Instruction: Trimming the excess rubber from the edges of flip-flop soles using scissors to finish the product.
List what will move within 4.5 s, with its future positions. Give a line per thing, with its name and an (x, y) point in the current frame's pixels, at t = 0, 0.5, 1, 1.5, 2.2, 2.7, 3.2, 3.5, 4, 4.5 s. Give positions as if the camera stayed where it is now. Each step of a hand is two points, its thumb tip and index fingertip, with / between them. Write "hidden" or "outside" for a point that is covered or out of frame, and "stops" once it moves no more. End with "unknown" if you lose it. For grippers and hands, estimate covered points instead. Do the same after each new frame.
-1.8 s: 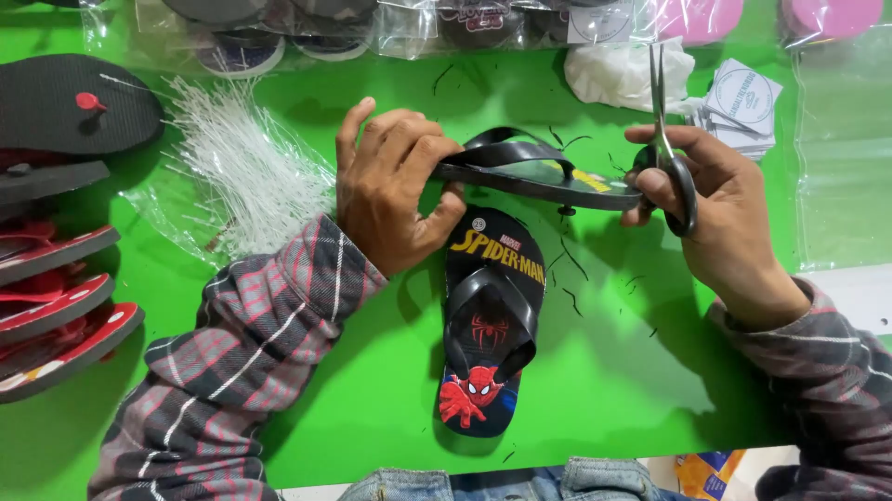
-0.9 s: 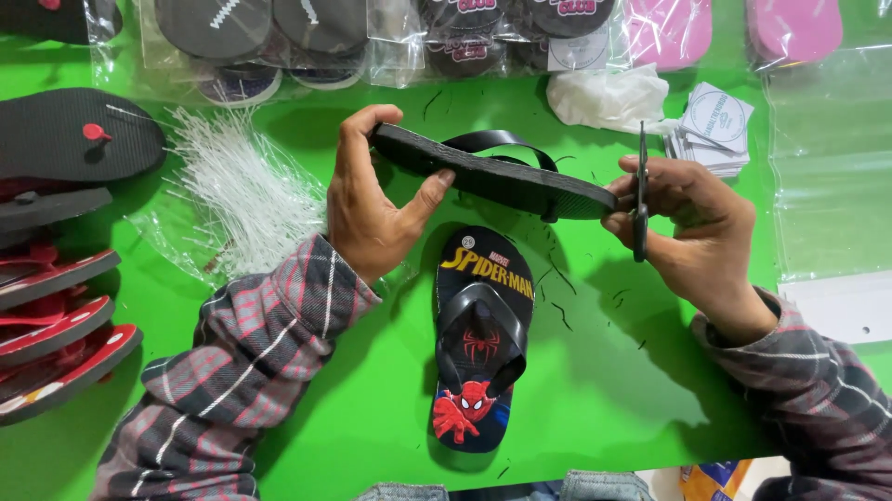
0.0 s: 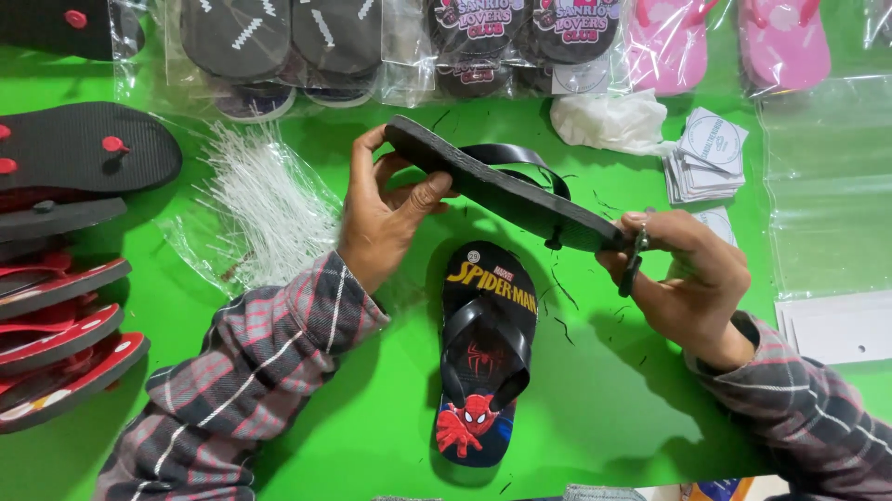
black Spider-Man flip-flop: (502, 192) (480, 202) (457, 189) (409, 161) (414, 163) (417, 162) (421, 165) stops
black-handled scissors: (637, 250) (594, 283) (587, 279) (578, 247) (570, 263) (572, 265) (568, 271) stops
left hand: (443, 178)/(404, 134) (469, 224)/(385, 119) (477, 238)/(444, 141) (432, 196)/(394, 121) (442, 208)/(423, 145) (444, 210)/(424, 148) (446, 210)/(425, 144) (452, 217)/(428, 146) (455, 216)/(430, 149) (463, 222)/(433, 153)
right hand: (607, 252)/(635, 222) (602, 264)/(591, 264) (588, 270)/(585, 251) (575, 273)/(592, 231) (566, 280)/(576, 250) (563, 288)/(575, 248) (559, 293)/(574, 256) stops

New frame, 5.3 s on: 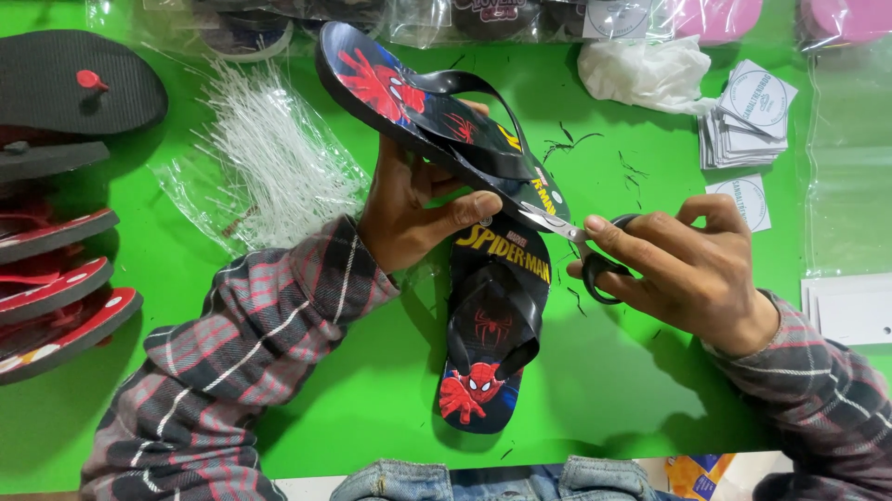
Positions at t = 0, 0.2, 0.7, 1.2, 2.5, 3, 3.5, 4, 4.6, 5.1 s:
black Spider-Man flip-flop: (443, 132) (442, 132) (450, 140) (456, 145) (464, 159) (468, 165) (463, 158) (441, 143) (440, 140) (479, 128)
left hand: (490, 206)/(460, 116) (492, 203)/(459, 117) (500, 215)/(476, 126) (506, 222)/(488, 129) (515, 232)/(511, 168) (521, 242)/(517, 174) (519, 235)/(511, 152) (466, 201)/(465, 158) (411, 182)/(410, 202) (434, 153)/(441, 90)
right hand: (574, 264)/(591, 222) (577, 261)/(594, 221) (577, 265)/(594, 224) (585, 263)/(592, 224) (592, 265)/(589, 226) (582, 273)/(581, 233) (585, 257)/(585, 225) (596, 254)/(609, 213) (586, 270)/(589, 222) (583, 259)/(584, 218)

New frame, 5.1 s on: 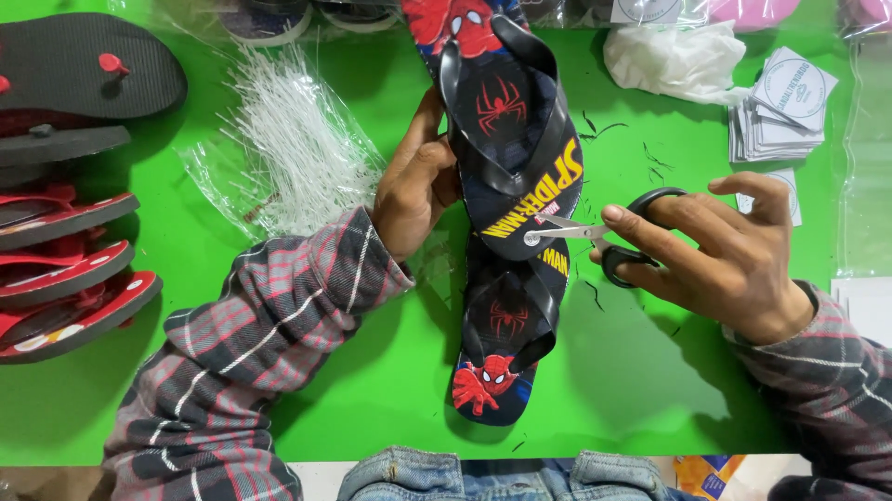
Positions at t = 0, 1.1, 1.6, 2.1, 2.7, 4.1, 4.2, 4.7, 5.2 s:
black Spider-Man flip-flop: (499, 118) (506, 110) (531, 119) (544, 99) (559, 88) (561, 144) (554, 144) (537, 155) (537, 160)
black-handled scissors: (604, 235) (611, 215) (612, 213) (617, 208) (642, 187) (691, 201) (689, 200) (694, 182) (698, 192)
left hand: (452, 143)/(460, 78) (503, 199)/(417, 39) (528, 216)/(454, 79) (517, 204)/(461, 94) (490, 173)/(469, 101) (535, 206)/(481, 147) (535, 210)/(473, 128) (521, 187)/(492, 106) (518, 189)/(491, 117)
right hand: (604, 255)/(607, 213) (615, 226)/(622, 192) (619, 220)/(621, 189) (614, 223)/(627, 186) (627, 207)/(660, 164) (649, 218)/(697, 163) (646, 212)/(695, 157) (660, 221)/(711, 162) (660, 222)/(712, 182)

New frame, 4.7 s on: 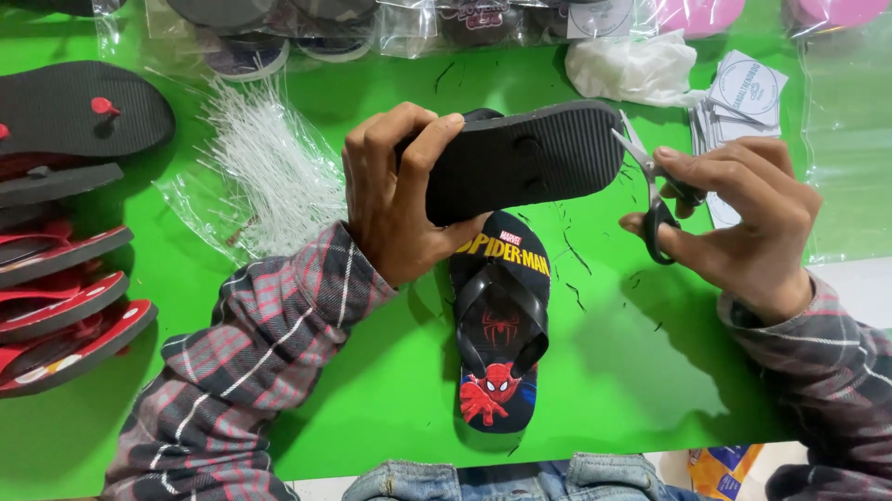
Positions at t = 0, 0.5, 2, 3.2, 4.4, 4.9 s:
black Spider-Man flip-flop: (502, 164) (502, 169) (503, 164) (527, 199) (515, 158) (512, 162)
black-handled scissors: (654, 181) (659, 190) (649, 187) (668, 193) (678, 155) (671, 161)
left hand: (492, 195)/(453, 122) (488, 197)/(453, 132) (488, 195)/(450, 131) (509, 234)/(508, 172) (495, 222)/(398, 85) (480, 224)/(399, 99)
right hand: (627, 220)/(667, 161) (627, 221)/(669, 180) (615, 229)/(661, 177) (633, 229)/(664, 178) (653, 196)/(659, 154) (658, 198)/(660, 165)

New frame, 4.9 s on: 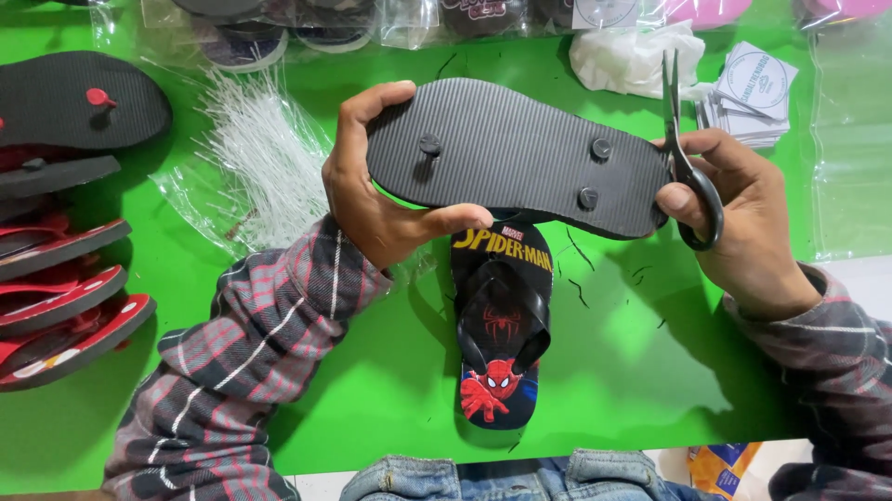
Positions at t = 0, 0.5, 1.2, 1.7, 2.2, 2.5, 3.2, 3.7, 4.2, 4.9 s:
black Spider-Man flip-flop: (516, 156) (517, 147) (517, 147) (519, 147) (536, 167) (541, 157) (542, 159) (548, 141) (526, 158) (503, 152)
black-handled scissors: (679, 156) (684, 150) (674, 164) (675, 163) (686, 200) (696, 175) (699, 161) (703, 144) (649, 234) (601, 213)
left hand: (483, 219)/(401, 91) (480, 203)/(395, 85) (444, 141)/(405, 90) (431, 133)/(405, 94) (456, 141)/(420, 127) (469, 160)/(438, 146) (432, 169)/(412, 163) (455, 154)/(439, 142) (454, 148)/(406, 106) (457, 153)/(412, 101)
right hand: (665, 193)/(667, 160) (665, 192)/(669, 150) (636, 210)/(655, 162) (636, 211)/(657, 162) (641, 236)/(683, 191) (646, 211)/(685, 164) (652, 204)/(683, 152) (658, 179)/(690, 140) (617, 230)/(650, 207) (613, 219)/(607, 190)

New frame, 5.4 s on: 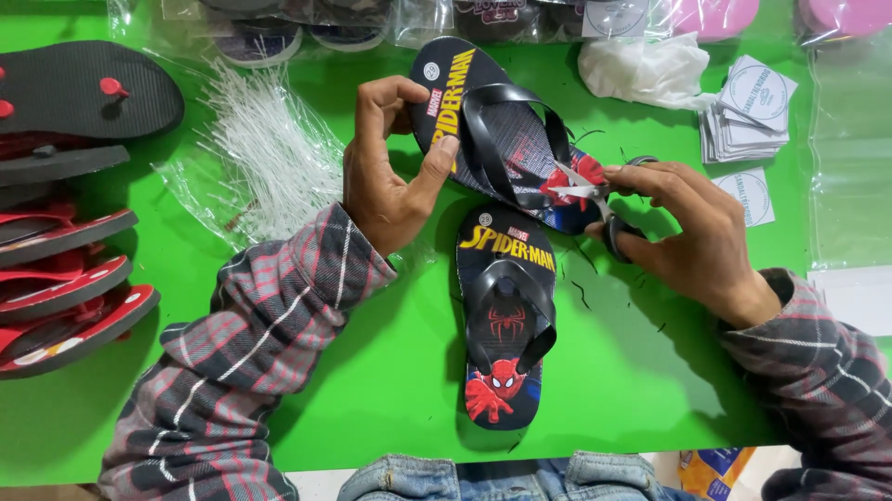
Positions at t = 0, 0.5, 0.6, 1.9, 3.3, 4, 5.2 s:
black Spider-Man flip-flop: (507, 136) (510, 133) (509, 133) (511, 141) (517, 157) stops
black-handled scissors: (602, 199) (609, 192) (608, 191) (606, 195) (604, 199) (604, 199) (621, 223)
left hand: (451, 141)/(418, 103) (453, 137)/(409, 89) (459, 143)/(410, 88) (469, 156)/(419, 83) (477, 157)/(433, 90) (476, 160)/(433, 92) (490, 172)/(435, 84)
right hand: (598, 227)/(610, 178) (617, 215)/(616, 172) (622, 215)/(618, 173) (631, 222)/(609, 180) (627, 226)/(606, 183) (627, 226)/(606, 185) (605, 231)/(626, 200)

